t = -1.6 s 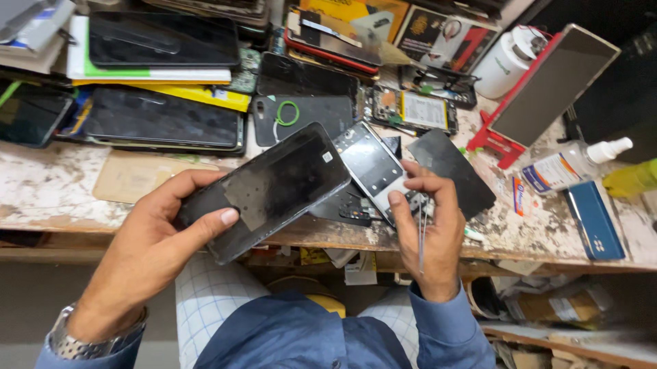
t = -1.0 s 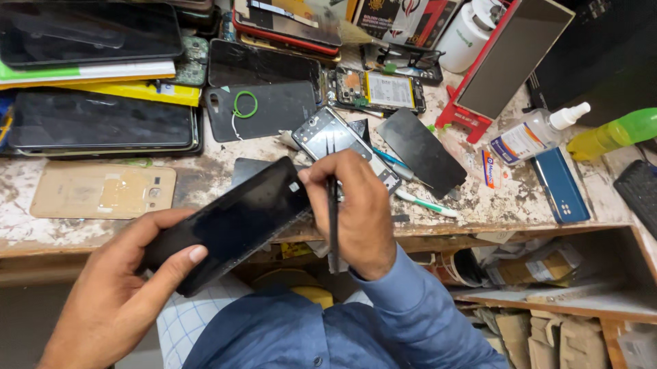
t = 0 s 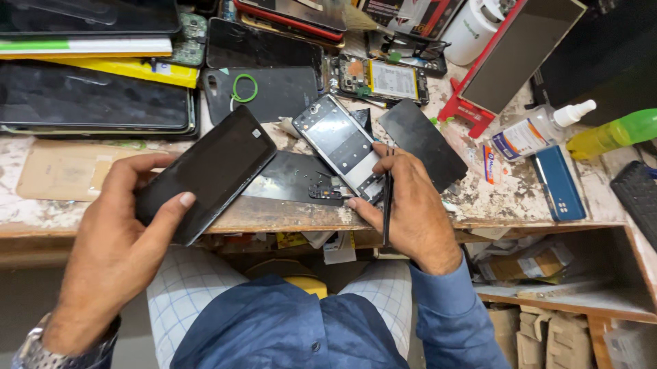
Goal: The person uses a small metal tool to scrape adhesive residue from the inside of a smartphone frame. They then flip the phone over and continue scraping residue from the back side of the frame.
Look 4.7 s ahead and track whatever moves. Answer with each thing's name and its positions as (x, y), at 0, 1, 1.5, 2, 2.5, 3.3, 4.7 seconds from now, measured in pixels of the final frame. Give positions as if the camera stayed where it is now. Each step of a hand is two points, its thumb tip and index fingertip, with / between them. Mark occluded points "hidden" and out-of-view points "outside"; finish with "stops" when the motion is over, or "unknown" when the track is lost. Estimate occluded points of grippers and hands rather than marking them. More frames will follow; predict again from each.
black phone panel with grey reverse side: (205, 174) (237, 174) (201, 186) stops
open smartphone frame with battery: (344, 151) (368, 120) (286, 185) (245, 182) (259, 188) (260, 187) (266, 189)
dark metal tweezers: (388, 197) (476, 204) (437, 220) (400, 235) (377, 257) (377, 272) (351, 244)
left hand: (185, 197)/(165, 160) (219, 187)/(218, 156) (189, 162)/(309, 135) (154, 154)/(277, 126) (256, 164)/(287, 149) (264, 169)/(289, 149) (275, 175)/(294, 156)
right hand: (354, 203)/(381, 170) (441, 174)/(392, 141) (375, 209)/(310, 194) (421, 214)/(372, 213) (350, 239)/(359, 226) (343, 243)/(351, 239) (320, 211)/(331, 205)

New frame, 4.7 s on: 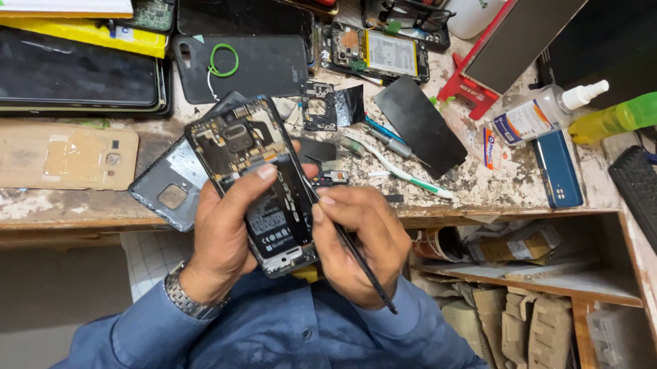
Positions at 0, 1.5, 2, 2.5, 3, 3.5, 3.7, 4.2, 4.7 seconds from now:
open smartphone frame with battery: (257, 187) (267, 194) (271, 195) (272, 194) (275, 193) (276, 194) (277, 196) stops
dark metal tweezers: (351, 249) (349, 212) (349, 203) (357, 230) (351, 194) (352, 202) (352, 196) (357, 199) (357, 179)
left hand: (267, 168)/(289, 145) (276, 177)/(292, 157) (278, 174)/(291, 159) (281, 176)/(299, 158) (282, 174)/(293, 157) (285, 175)/(295, 160) (284, 178)/(297, 163) (287, 179)/(299, 162) (291, 179)/(305, 163)
right hand: (318, 210)/(330, 206) (316, 173)/(327, 168) (310, 158)/(324, 154) (324, 190)/(335, 185) (316, 150)/(329, 147) (320, 161)/(332, 157) (320, 156)/(332, 149) (328, 159)/(337, 151) (330, 151)/(338, 143)

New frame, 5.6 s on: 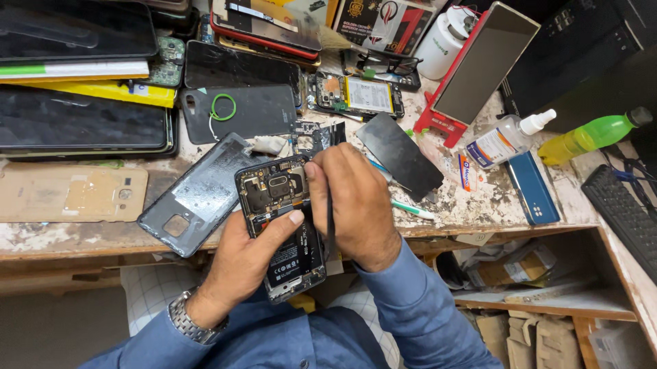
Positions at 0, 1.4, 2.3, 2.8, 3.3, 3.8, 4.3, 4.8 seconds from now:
dark metal tweezers: (330, 210) (350, 190) (344, 224) (378, 217) (381, 215) (360, 221) stops
left hand: (295, 220)/(300, 208) (291, 219)/(302, 200) (284, 212)/(293, 198) (286, 211)/(304, 200) (278, 204)/(300, 192) (284, 216)/(290, 198) (287, 217)/(294, 201) (287, 219)/(295, 201)
right hand: (312, 165)/(320, 170) (311, 159)/(306, 170) (310, 187)/(314, 184) (354, 176)/(355, 177) (337, 195)/(347, 187) (313, 199)/(336, 195) (318, 207)/(340, 197) (314, 190)/(335, 192)

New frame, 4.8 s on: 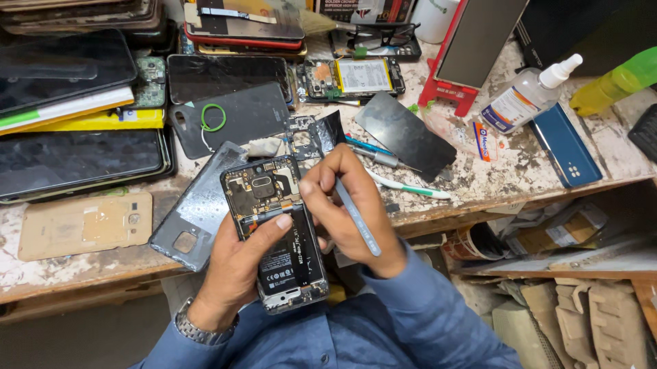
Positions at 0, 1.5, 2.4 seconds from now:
dark metal tweezers: (352, 210) (352, 198) (361, 193)
right hand: (303, 185)/(325, 185) (298, 179)/(326, 177) (320, 170)/(334, 168)

